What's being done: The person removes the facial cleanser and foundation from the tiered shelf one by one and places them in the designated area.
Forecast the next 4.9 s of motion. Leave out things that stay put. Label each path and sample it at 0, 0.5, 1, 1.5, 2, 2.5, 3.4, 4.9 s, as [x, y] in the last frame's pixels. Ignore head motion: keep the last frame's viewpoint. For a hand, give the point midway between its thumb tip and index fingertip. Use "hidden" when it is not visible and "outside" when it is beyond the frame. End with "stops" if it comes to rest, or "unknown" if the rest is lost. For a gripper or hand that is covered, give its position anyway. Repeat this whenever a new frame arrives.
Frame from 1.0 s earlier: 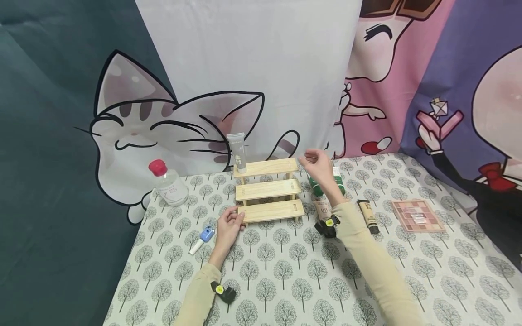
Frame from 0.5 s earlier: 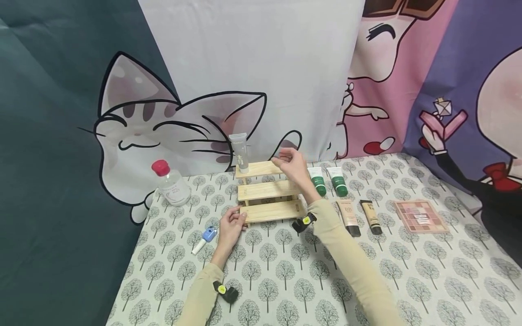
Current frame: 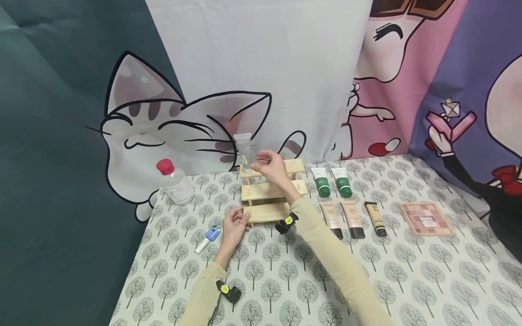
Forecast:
silver-white facial cleanser tube: [245, 152] [244, 151] [252, 151] [271, 149] [294, 146] [311, 144] [345, 151] [359, 180]
right hand: [253, 160] [245, 160] [252, 158] [272, 156] [294, 155] [310, 154] [344, 163] [365, 184]

